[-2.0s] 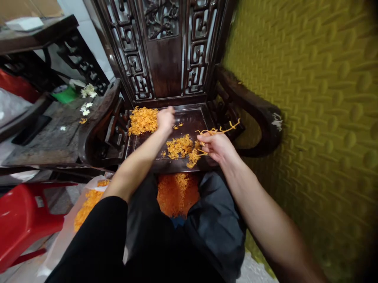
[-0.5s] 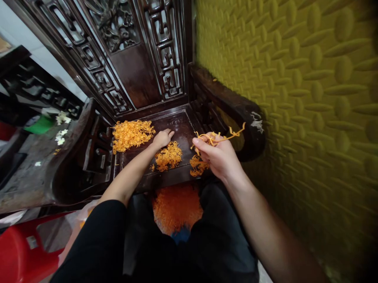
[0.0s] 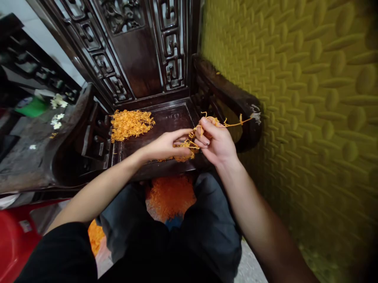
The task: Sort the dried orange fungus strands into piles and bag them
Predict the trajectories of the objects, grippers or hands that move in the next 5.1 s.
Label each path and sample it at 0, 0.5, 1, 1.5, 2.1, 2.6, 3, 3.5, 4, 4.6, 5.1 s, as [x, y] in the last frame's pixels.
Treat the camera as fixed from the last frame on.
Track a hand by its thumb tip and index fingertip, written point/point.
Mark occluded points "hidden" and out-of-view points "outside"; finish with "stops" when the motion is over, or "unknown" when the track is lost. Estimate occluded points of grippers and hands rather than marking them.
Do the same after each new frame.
branching orange fungus strand: [202, 132] [186, 139] [183, 155] [185, 151] [188, 152] [206, 155] [195, 153] [182, 162] [182, 157] [189, 148] [185, 157]
left hand: [190, 146]/[194, 132] [165, 126]/[165, 129] [146, 111]/[146, 118] [162, 131]/[163, 131] [168, 139]/[163, 135] [161, 127]/[154, 126] [177, 141]/[171, 135] [179, 140]/[175, 138] [172, 148]/[171, 134] [168, 142]/[168, 145] [170, 141]/[174, 128]
right hand: [200, 120]/[208, 129] [175, 138]/[189, 141] [171, 151]/[179, 152] [180, 148]/[185, 148] [174, 150]/[180, 153] [193, 148]/[197, 148] [190, 139]/[197, 139] [169, 154]/[177, 163] [175, 149]/[181, 155] [189, 139]/[196, 144] [176, 152]/[178, 153]

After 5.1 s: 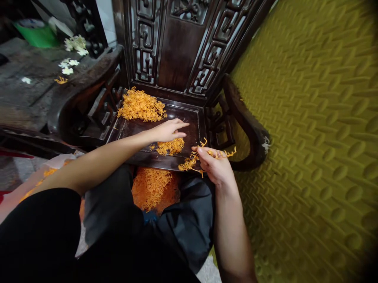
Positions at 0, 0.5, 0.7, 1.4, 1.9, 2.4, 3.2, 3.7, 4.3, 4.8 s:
branching orange fungus strand: [201, 156] [205, 154] [204, 155] [192, 158] [194, 147] [196, 141] [199, 165] [203, 157] [198, 149] [200, 154]
left hand: [184, 136]/[190, 127] [177, 168]/[179, 165] [172, 172]/[168, 166] [185, 132]/[184, 127] [190, 152]/[194, 139] [192, 138]/[194, 135] [179, 122]/[180, 123] [201, 138]/[196, 142] [193, 133]/[194, 133] [175, 134]/[177, 132]
right hand: [197, 148]/[193, 149] [217, 141]/[208, 145] [210, 147]/[204, 142] [262, 163]/[218, 138] [196, 145]/[195, 141] [197, 144]/[204, 140] [203, 145]/[204, 150] [213, 141]/[212, 145] [200, 147]/[207, 146] [211, 145]/[216, 145]

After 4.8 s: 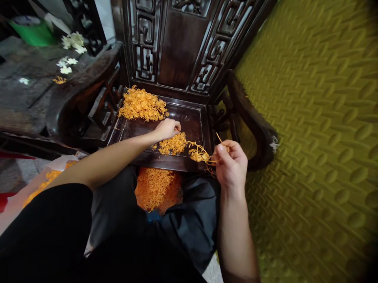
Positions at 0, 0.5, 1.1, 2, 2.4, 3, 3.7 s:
branching orange fungus strand: [206, 155] [204, 153] [211, 147] [203, 152] [223, 150] [210, 156] [193, 168]
left hand: [178, 133]/[180, 131] [207, 144]/[210, 141] [200, 157]/[203, 149] [188, 148]/[187, 145] [173, 129]/[174, 129] [207, 156]/[213, 145] [178, 130]/[181, 130]
right hand: [218, 145]/[222, 145] [210, 145]/[215, 143] [221, 138]/[219, 143] [198, 153]/[201, 156] [221, 147]/[229, 157] [211, 151]/[212, 160] [187, 171]/[192, 176]

